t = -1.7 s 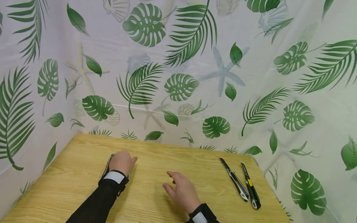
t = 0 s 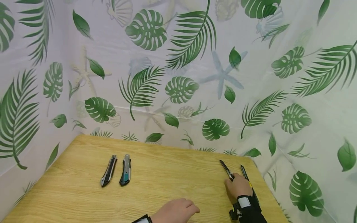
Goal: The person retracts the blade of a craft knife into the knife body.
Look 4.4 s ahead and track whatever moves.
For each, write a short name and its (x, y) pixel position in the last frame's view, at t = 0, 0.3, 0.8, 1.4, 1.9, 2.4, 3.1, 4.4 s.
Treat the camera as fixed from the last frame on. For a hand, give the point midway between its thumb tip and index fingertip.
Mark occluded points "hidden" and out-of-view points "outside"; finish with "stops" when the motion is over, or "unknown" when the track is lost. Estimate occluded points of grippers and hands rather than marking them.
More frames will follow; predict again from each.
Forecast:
black and silver craft knife: (235, 183) (236, 183) (233, 182) (215, 170) (189, 169) (173, 172) (172, 174) (173, 175)
left hand: (203, 210) (204, 216) (201, 205) (183, 169) (174, 164) (179, 174) (177, 177) (178, 178)
right hand: (231, 171) (233, 173) (232, 176) (215, 156) (193, 152) (179, 156) stops

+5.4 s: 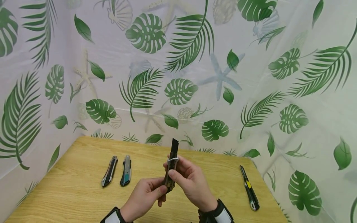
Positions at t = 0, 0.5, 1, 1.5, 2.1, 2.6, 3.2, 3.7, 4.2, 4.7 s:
black and silver craft knife: (171, 173) (168, 170) (168, 171) (168, 170) (169, 170) (172, 173) (168, 179) (168, 182) (169, 182) (167, 178)
left hand: (177, 178) (175, 175) (174, 176) (174, 175) (171, 174) (166, 168) (166, 168) (174, 177) stops
right hand: (175, 158) (173, 157) (171, 159) (171, 163) (171, 165) (176, 164) (175, 170) (173, 174) (174, 174) (175, 171)

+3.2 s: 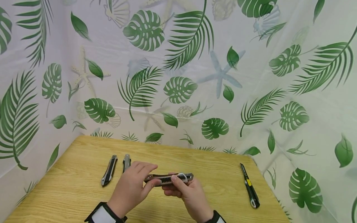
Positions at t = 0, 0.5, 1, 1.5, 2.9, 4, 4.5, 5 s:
black and silver craft knife: (169, 179) (169, 182) (170, 182) (167, 178) (147, 166) (143, 169) stops
left hand: (167, 169) (175, 177) (176, 178) (174, 176) (158, 166) (180, 165) (207, 209) outside
right hand: (175, 169) (174, 174) (174, 174) (175, 171) (179, 168) (191, 168) (234, 162) (245, 178)

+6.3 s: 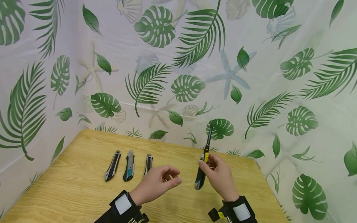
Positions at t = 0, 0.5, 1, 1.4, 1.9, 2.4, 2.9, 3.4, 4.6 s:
black and yellow craft knife: (202, 168) (179, 171) (178, 171) (177, 172) (177, 173) (177, 174) (177, 174) (176, 175) (169, 172)
left hand: (186, 171) (182, 170) (182, 172) (181, 175) (181, 177) (182, 178) (181, 177) (181, 178) (177, 168)
right hand: (204, 154) (184, 154) (182, 156) (183, 157) (183, 157) (183, 158) (182, 159) (180, 161) (173, 162)

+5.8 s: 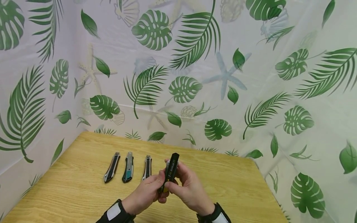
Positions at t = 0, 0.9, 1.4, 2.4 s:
black and yellow craft knife: (169, 175) (171, 172) (172, 173) (174, 156)
left hand: (176, 170) (178, 167) (181, 168) (179, 201)
right hand: (172, 165) (176, 162) (178, 162) (178, 151)

